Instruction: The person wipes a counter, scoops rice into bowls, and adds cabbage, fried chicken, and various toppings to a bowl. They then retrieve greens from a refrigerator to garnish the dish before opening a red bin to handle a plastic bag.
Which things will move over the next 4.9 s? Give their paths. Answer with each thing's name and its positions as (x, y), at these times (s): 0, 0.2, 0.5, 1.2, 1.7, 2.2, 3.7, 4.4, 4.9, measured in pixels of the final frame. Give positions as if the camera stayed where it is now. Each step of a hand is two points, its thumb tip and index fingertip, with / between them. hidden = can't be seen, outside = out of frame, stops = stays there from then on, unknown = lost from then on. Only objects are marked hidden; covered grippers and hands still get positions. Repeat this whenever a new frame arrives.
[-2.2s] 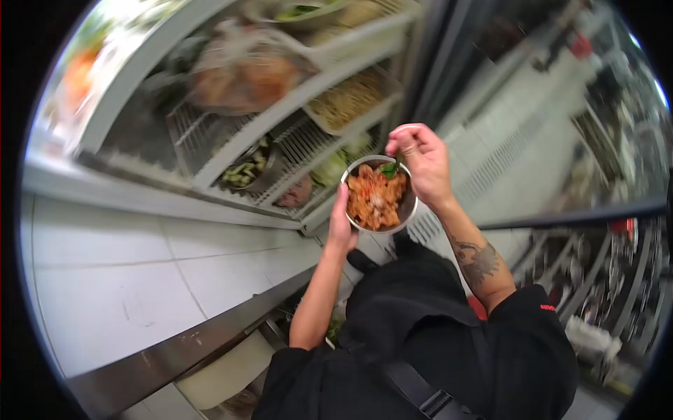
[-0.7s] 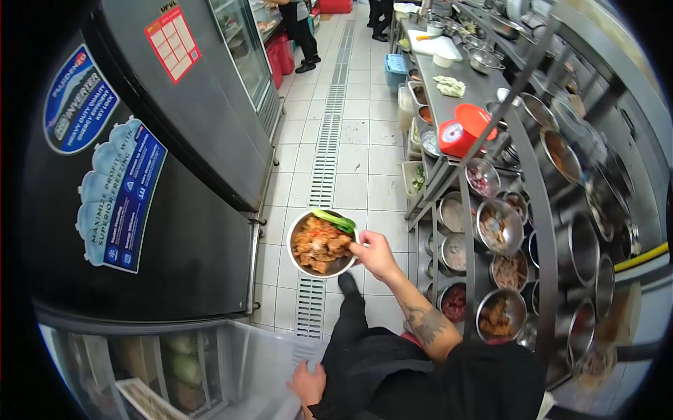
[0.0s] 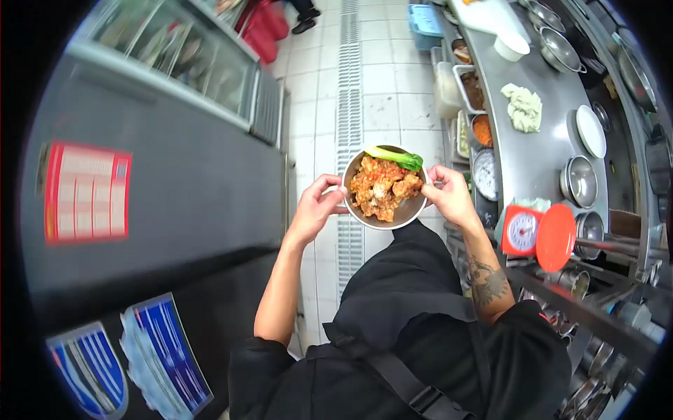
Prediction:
metal bowl of fried chicken: (385, 188) (398, 98) (372, 30) outside outside outside outside outside outside
green vegetable stalk: (394, 157) (404, 79) (370, 17) outside outside outside outside outside outside
left hand: (339, 190)/(342, 188) (367, 104)/(362, 104) (350, 34)/(346, 33) outside outside outside outside outside outside
right hand: (422, 188)/(426, 189) (430, 102)/(434, 101) (402, 11)/(401, 15) (447, 16)/(450, 20) (449, 8)/(452, 11) outside outside outside outside

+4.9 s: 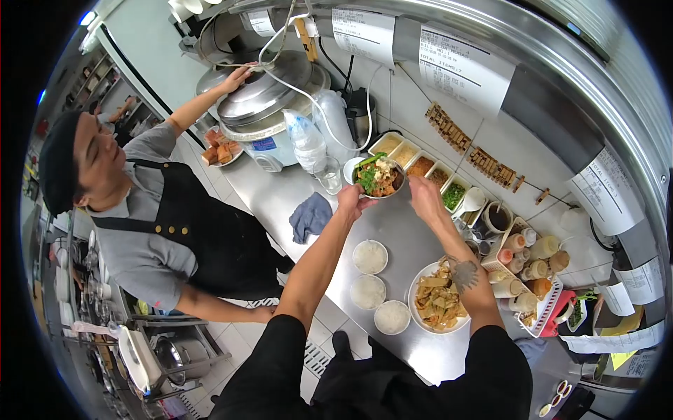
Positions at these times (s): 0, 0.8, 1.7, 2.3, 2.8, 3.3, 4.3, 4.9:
metal bowl of fried chicken: (377, 176) (277, 326) (151, 380) (113, 303) (114, 222) (109, 190) (96, 193) (93, 210)
green vegetable stalk: (371, 160) (267, 304) (139, 371) (107, 293) (116, 213) (110, 183) (94, 188) (90, 205)
bunch of leafy herbs: (366, 178) (250, 337) (142, 387) (104, 307) (105, 223) (102, 191) (91, 194) (88, 211)
white square dish: hidden hidden (61, 253) (61, 253) (61, 253) (59, 253) (69, 211) (94, 212)
left hand: (362, 189)/(362, 187) (262, 331)/(259, 336) (152, 402)/(153, 400) (97, 334)/(97, 334) (76, 290)/(74, 290) (62, 249)/(61, 252) (72, 207)/(70, 208) (95, 209)/(94, 211)
right hand: (415, 183)/(413, 179) (312, 281)/(315, 286) (145, 368)/(144, 366) (112, 291)/(111, 289) (119, 213)/(119, 213) (113, 183)/(113, 183) (96, 185)/(97, 186) (92, 202)/(93, 202)

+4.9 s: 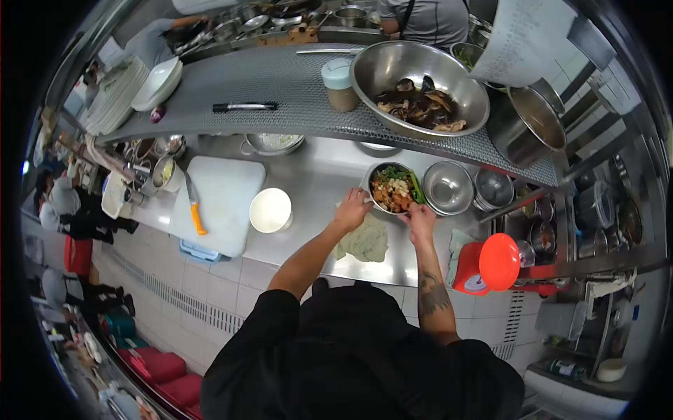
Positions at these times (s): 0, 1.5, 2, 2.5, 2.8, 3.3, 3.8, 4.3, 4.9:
white square dish: (374, 195) (389, 192) stops
pale green cloth: (363, 237) (353, 227) stops
left hand: (368, 211)/(370, 202) (223, 286)/(224, 285) (250, 283)/(251, 283) (233, 280)/(234, 279) (244, 268)/(245, 268) (262, 276)/(263, 277) (269, 280)/(266, 281) (268, 278)/(267, 278) (269, 289)/(269, 292)
right hand: (412, 203)/(410, 207) (337, 234)/(345, 218) stops

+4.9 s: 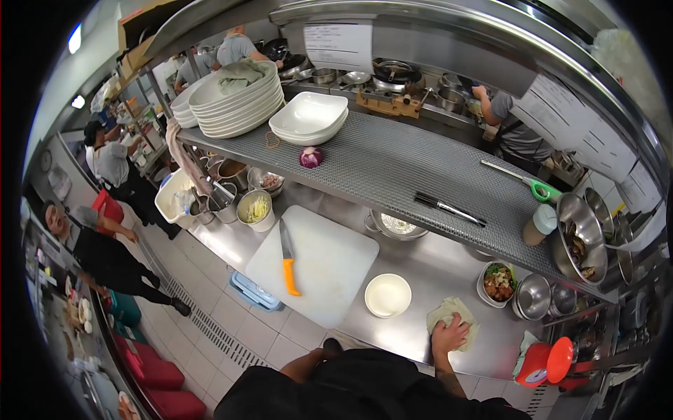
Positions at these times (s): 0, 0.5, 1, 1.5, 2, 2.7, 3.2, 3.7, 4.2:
left hand: (340, 360)/(337, 362) (341, 353)/(339, 352) (337, 348)/(334, 351) (341, 351)/(337, 352) (343, 361)/(340, 367) (346, 362)/(346, 369) (264, 312)/(265, 311) (353, 358)/(353, 359) (357, 399)/(355, 398)
right hand: (445, 325)/(458, 316) (445, 325)/(457, 315) (437, 322)/(446, 310) (434, 322)/(443, 310) (431, 323)/(440, 311) (432, 319)/(441, 307) (470, 334)/(474, 319) (514, 322)/(517, 315) (562, 316)/(565, 307)

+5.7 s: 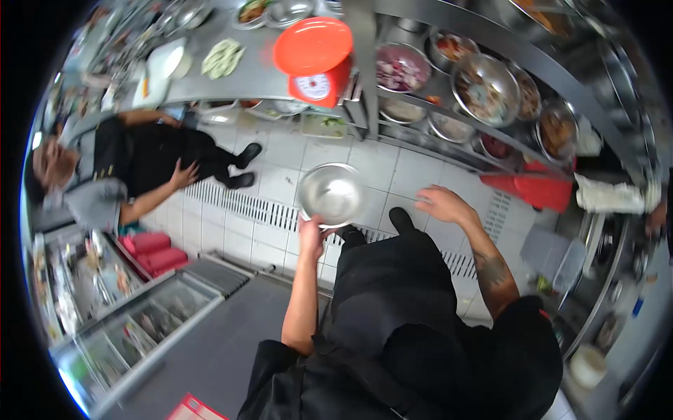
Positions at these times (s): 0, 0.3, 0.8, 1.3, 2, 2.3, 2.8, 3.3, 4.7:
empty steel bowl: (331, 194) (358, 239) (241, 278) (182, 271) (169, 258) (191, 264) (261, 274) (407, 327) (600, 298)
gray freezer door with red planner: (216, 357) (216, 357) (216, 357) (196, 403) (155, 394) outside (226, 389) (234, 400) (234, 400)
left hand: (322, 218)/(318, 204) (347, 246)/(331, 222) (252, 392)/(252, 390) (139, 389)/(145, 393) (153, 399)/(156, 396) (165, 398)/(174, 405) (235, 314)/(246, 314) (408, 297)/(430, 288) (595, 281)/(594, 276)
right hand: (420, 206)/(420, 196) (377, 210)/(382, 199) (250, 249)/(252, 245) (191, 248)/(196, 246) (174, 241)/(180, 239) (190, 248)/(195, 244) (250, 271)/(254, 269) (385, 325)/(385, 317) outside

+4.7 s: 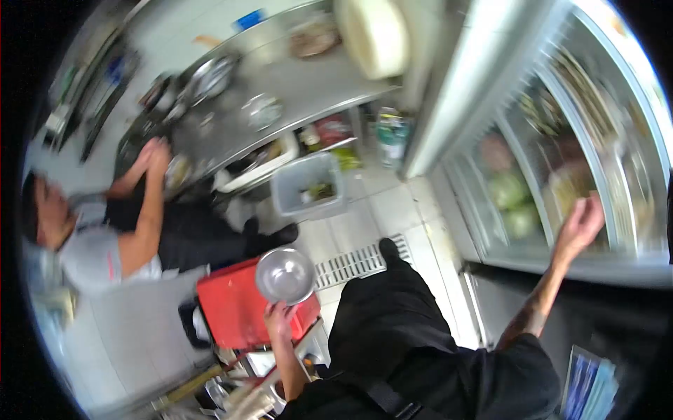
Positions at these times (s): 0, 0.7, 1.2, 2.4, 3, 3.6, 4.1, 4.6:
empty steel bowl: (285, 276) (301, 330) (305, 372) (450, 380) outside outside outside outside
gray freezer door with red planner: outside outside outside outside outside outside outside (530, 391)
left hand: (283, 301)/(280, 294) (294, 350)/(296, 345) (313, 388)/(308, 381) (436, 390)/(438, 383) outside outside outside outside
right hand: (576, 206)/(587, 202) (605, 388)/(615, 387) (356, 343)/(337, 333) outside unknown

